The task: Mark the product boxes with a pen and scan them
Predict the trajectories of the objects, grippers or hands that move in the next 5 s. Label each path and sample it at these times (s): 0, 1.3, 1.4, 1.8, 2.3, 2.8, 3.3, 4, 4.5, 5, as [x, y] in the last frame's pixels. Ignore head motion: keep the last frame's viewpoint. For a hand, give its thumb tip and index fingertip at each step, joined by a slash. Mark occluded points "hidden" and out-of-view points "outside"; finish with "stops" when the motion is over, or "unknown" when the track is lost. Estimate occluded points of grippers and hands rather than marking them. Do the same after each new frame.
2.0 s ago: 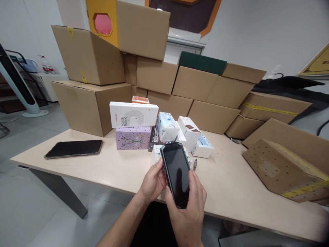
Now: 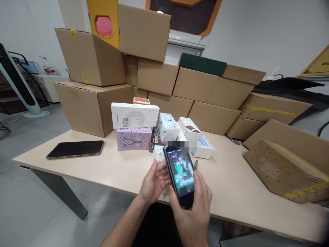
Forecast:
black rugged handheld scanner: [180, 174] [234, 194] stops
blue and white tissue pack: [160, 154] [174, 164] [174, 166] [236, 154] [253, 165] stops
blue and white tissue pack: [205, 148] [205, 148] [205, 148] [205, 148] [205, 148] [201, 145] [201, 156] [164, 160] [170, 157] [172, 158]
left hand: [158, 158]/[173, 163] [158, 168]/[159, 158] [156, 169]/[158, 159] [163, 170]/[160, 152] [165, 174]/[166, 161] [165, 173]/[167, 165] [153, 162]/[152, 153] [149, 158]/[151, 152] [152, 160]/[154, 158] [153, 161]/[155, 155]
right hand: [173, 185]/[196, 171] [198, 183]/[207, 166] unknown

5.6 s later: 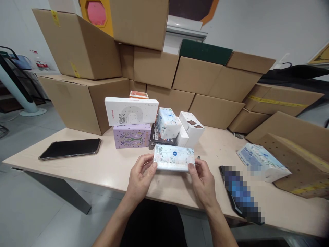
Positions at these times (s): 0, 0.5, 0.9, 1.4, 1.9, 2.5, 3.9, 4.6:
blue and white tissue pack: [174, 158] [170, 157] [170, 158] [171, 165] [172, 165] [174, 162] [169, 159] [173, 157]
black and clear pen: [198, 158] [198, 158] [198, 158] [198, 158] [197, 169] [219, 163] [197, 154] [202, 165]
left hand: [156, 163]/[156, 157] [152, 162]/[151, 156] [151, 163]/[150, 156] [150, 173]/[154, 152] [158, 176]/[166, 162] [182, 174]/[183, 162] [182, 172]/[181, 161] [180, 167]/[181, 156]
right hand: [190, 164]/[189, 162] [187, 167]/[186, 162] [190, 168]/[187, 165] [196, 164]/[190, 166] [203, 173]/[192, 169] [208, 158]/[206, 163] [188, 149]/[184, 155] [202, 165]/[197, 155]

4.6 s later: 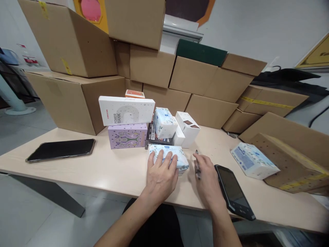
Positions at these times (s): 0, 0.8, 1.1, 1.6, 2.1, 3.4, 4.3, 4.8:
black rugged handheld scanner: [234, 191] [229, 187] [229, 185] [204, 183] [183, 186] [174, 180] [179, 184] [227, 191]
black and clear pen: [197, 165] [194, 172] stops
left hand: [176, 167]/[177, 156] [170, 176]/[175, 174] [175, 184]/[181, 184] [181, 174]/[188, 176] [164, 159]/[181, 158] [162, 160]/[175, 158] [163, 159]/[177, 158] [169, 175]/[175, 168]
right hand: [197, 164]/[192, 155] [217, 190]/[238, 185] [222, 190]/[240, 186] [194, 194]/[222, 179] [174, 196]/[198, 183] [169, 190]/[189, 176] [170, 191]/[193, 179] [215, 193]/[240, 187]

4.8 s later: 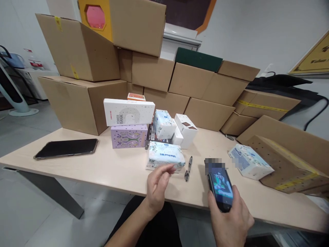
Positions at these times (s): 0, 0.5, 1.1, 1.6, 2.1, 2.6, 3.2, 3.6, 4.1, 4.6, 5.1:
blue and white tissue pack: [166, 156] [167, 156] [168, 163] [239, 156] [230, 155] stops
white Su-per Meal box: [186, 130] [186, 130] [186, 130] [186, 130] [186, 130] [198, 131] [163, 158] [165, 152] [166, 167] [166, 166] [166, 161]
left hand: [167, 172]/[173, 165] [158, 159]/[157, 149] [148, 156]/[150, 151] [153, 158]/[154, 155] [158, 162]/[158, 158] [156, 162]/[156, 157] [131, 154]/[137, 146] [132, 157]/[139, 150] [131, 154]/[140, 154] [145, 157]/[145, 147] [144, 166]/[140, 147]
right hand: [211, 190]/[234, 184] [209, 186]/[225, 181] [178, 176]/[182, 154] [227, 159]/[247, 154] [195, 134]/[205, 126] [206, 133]/[215, 126] [184, 164]/[183, 143] [187, 162]/[186, 144] [185, 192]/[192, 168] [186, 184]/[188, 170] [183, 181]/[189, 171]

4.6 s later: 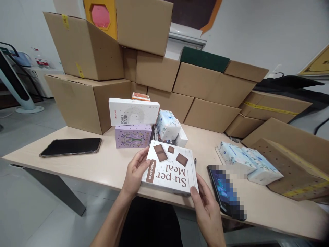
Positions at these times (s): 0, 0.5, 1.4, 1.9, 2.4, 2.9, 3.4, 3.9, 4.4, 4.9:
black and clear pen: [195, 163] [195, 163] [195, 163] [195, 163] [196, 163] [220, 170] [194, 147] [193, 146] [192, 146] [212, 150]
white Su-per Meal box: [170, 168] [171, 163] [166, 160] [178, 175] [176, 172] stops
left hand: [150, 158]/[149, 148] [148, 167]/[144, 147] [156, 176]/[148, 145] [176, 206]/[194, 206] [175, 213]/[189, 204] [167, 177]/[175, 173] [165, 178]/[174, 175] stops
right hand: [191, 188]/[193, 173] [188, 184]/[193, 173] [186, 181]/[186, 173] [216, 181]/[199, 176] [192, 173]/[187, 170] [211, 166]/[214, 169] [182, 145]/[183, 148] [182, 145]/[180, 151] [182, 145]/[180, 151] [200, 145]/[197, 149]

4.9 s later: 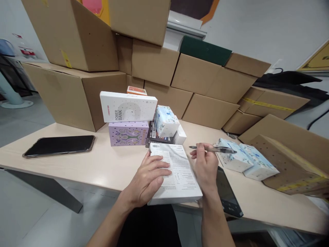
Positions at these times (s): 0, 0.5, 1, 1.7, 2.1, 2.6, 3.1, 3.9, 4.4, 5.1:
black rugged handheld scanner: [227, 192] [227, 192] [227, 192] [219, 183] [210, 180] [185, 163] [182, 165] [182, 166] [182, 165] [190, 167]
black and clear pen: [213, 149] [189, 157] [190, 161] [190, 161] hidden hidden hidden hidden hidden hidden
white Su-per Meal box: [174, 173] [174, 174] [174, 174] [175, 175] [173, 176] [164, 176] [164, 177] [163, 177] [163, 177] [167, 175]
left hand: [162, 179]/[171, 175] [161, 177]/[171, 175] [161, 177]/[171, 174] [161, 175]/[170, 173] [160, 169]/[171, 172] [164, 168]/[165, 151] [168, 169]/[169, 152] stops
right hand: [200, 143]/[196, 147] [189, 164]/[189, 165] [205, 168]/[203, 168] [214, 189]/[231, 182] [202, 185]/[221, 169] [177, 176]/[195, 160] [175, 178]/[193, 162] [174, 177]/[195, 161] [174, 178]/[196, 160] [182, 178]/[204, 162]

